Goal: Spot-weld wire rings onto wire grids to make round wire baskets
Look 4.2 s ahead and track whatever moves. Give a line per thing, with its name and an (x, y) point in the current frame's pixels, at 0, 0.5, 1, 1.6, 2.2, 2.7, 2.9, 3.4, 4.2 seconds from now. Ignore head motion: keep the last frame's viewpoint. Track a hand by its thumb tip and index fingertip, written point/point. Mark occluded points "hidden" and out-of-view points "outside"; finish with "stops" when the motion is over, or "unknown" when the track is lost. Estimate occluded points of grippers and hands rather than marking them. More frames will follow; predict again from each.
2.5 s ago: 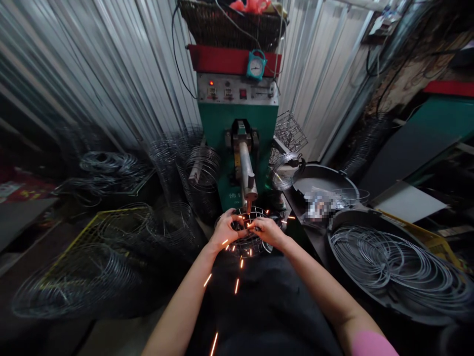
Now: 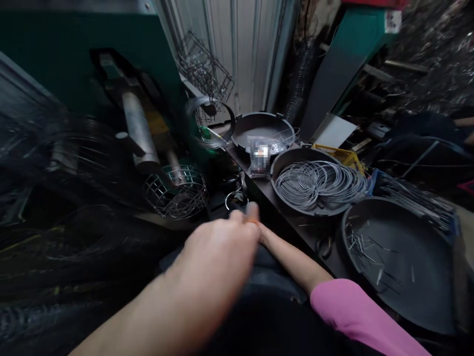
round wire basket: (176, 192) (176, 192) (173, 191) (172, 196) (191, 218) (197, 218) (194, 218) (188, 216) (177, 204)
left hand: (246, 238)/(246, 210) (162, 206)/(127, 197) (171, 207)/(145, 195) (167, 212)/(141, 198) (186, 232)/(174, 217) (194, 229)/(184, 210) (193, 228)/(180, 211) (187, 226)/(177, 210) (177, 211)/(166, 196)

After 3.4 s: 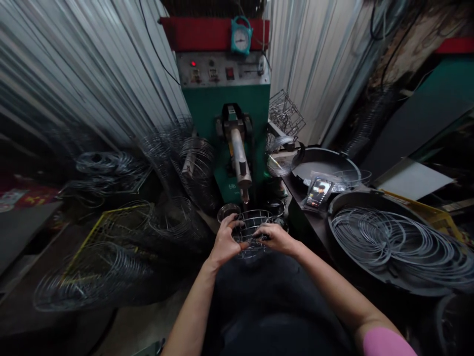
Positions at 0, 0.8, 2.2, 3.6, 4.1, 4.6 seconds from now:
round wire basket: (253, 233) (246, 220) (244, 208) (250, 239) (259, 247) (255, 247)
left hand: (248, 241)/(244, 224) (242, 225)/(237, 210) (239, 208)/(233, 196) (241, 249)/(230, 228) (250, 255)/(253, 233) (253, 257)/(251, 234)
right hand: (257, 241)/(251, 239) (251, 223)/(245, 222) (277, 224)/(276, 219) (288, 252)/(285, 251) (269, 249)/(264, 243) (263, 258)/(254, 250)

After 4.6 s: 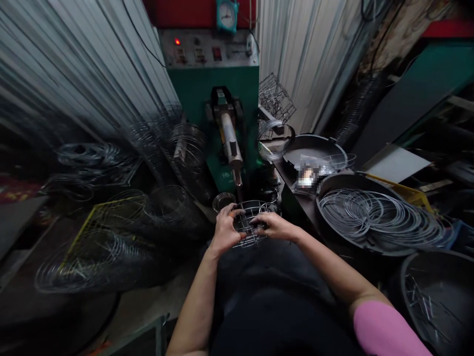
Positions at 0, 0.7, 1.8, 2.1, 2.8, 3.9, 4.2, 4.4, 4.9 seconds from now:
round wire basket: (249, 222) (244, 212) (242, 210) (239, 207) (239, 201) (238, 196) (237, 194) stops
left hand: (247, 232)/(244, 212) (239, 222)/(238, 203) (240, 218)/(235, 198) (237, 213)/(235, 193) (239, 204)/(235, 186) (237, 198)/(231, 180) (236, 194)/(230, 177) (235, 192)/(229, 176) (230, 200)/(210, 179)
right hand: (256, 231)/(248, 225) (250, 220)/(244, 218) (251, 215)/(242, 213) (246, 209)/(240, 208) (246, 200)/(240, 199) (246, 190)/(245, 191) (246, 187)/(245, 187) (246, 185)/(243, 184) (267, 193)/(268, 194)

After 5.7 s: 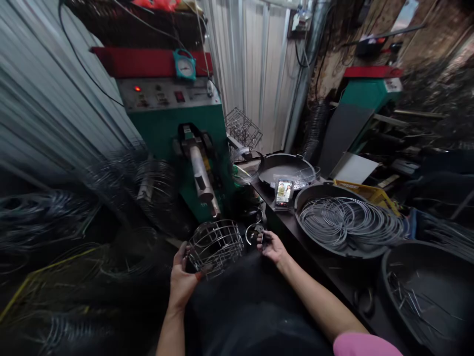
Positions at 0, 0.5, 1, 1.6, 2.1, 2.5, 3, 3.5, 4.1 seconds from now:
round wire basket: (216, 247) (220, 251) (227, 265) (235, 271) (225, 253) (226, 246) (230, 252) stops
left hand: (209, 264)/(187, 242) (217, 262)/(199, 244) (220, 279)/(209, 257) (230, 287)/(217, 260) (225, 269)/(210, 247) (228, 261)/(215, 239) (227, 264)/(220, 244) (227, 264)/(226, 252) (226, 263)/(225, 252)
right hand: (263, 231)/(264, 233) (266, 248)/(266, 246) (266, 253)/(265, 251) (263, 255)/(262, 252) (259, 252)/(258, 247) (241, 253)/(239, 247) (237, 255)/(230, 254) (238, 255)/(228, 254) (238, 260)/(230, 258)

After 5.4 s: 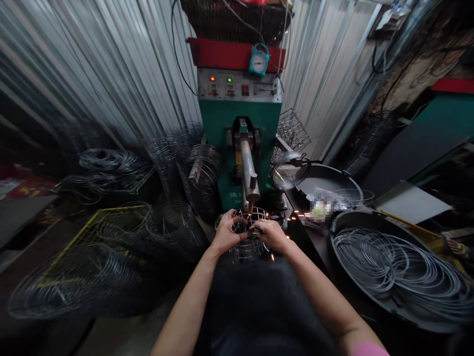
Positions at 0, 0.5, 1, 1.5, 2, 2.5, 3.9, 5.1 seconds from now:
round wire basket: (249, 232) (247, 226) (245, 223) (246, 217) (243, 219) (243, 237) (254, 261) (252, 247)
left hand: (246, 234)/(245, 224) (246, 225)/(244, 216) (245, 221)/(243, 211) (245, 219)/(240, 205) (237, 229)/(221, 207) (235, 247)/(221, 220) (253, 267)/(245, 232) (249, 256)/(241, 224)
right hand: (254, 233)/(249, 231) (254, 223)/(251, 218) (256, 218)/(253, 217) (268, 215)/(269, 214) (293, 249)/(294, 249) (293, 251)/(291, 248) (264, 271)/(255, 261) (262, 255)/(252, 251)

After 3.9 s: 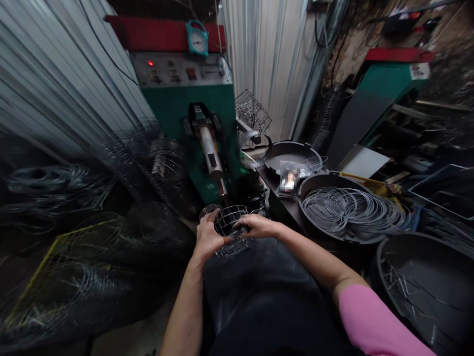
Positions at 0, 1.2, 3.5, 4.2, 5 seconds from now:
round wire basket: (232, 230) (230, 221) hidden (219, 210) (232, 227)
right hand: (241, 236)/(232, 230) (239, 225)/(230, 224) (249, 209)/(250, 208) (262, 224)/(260, 222) (236, 232)/(230, 228)

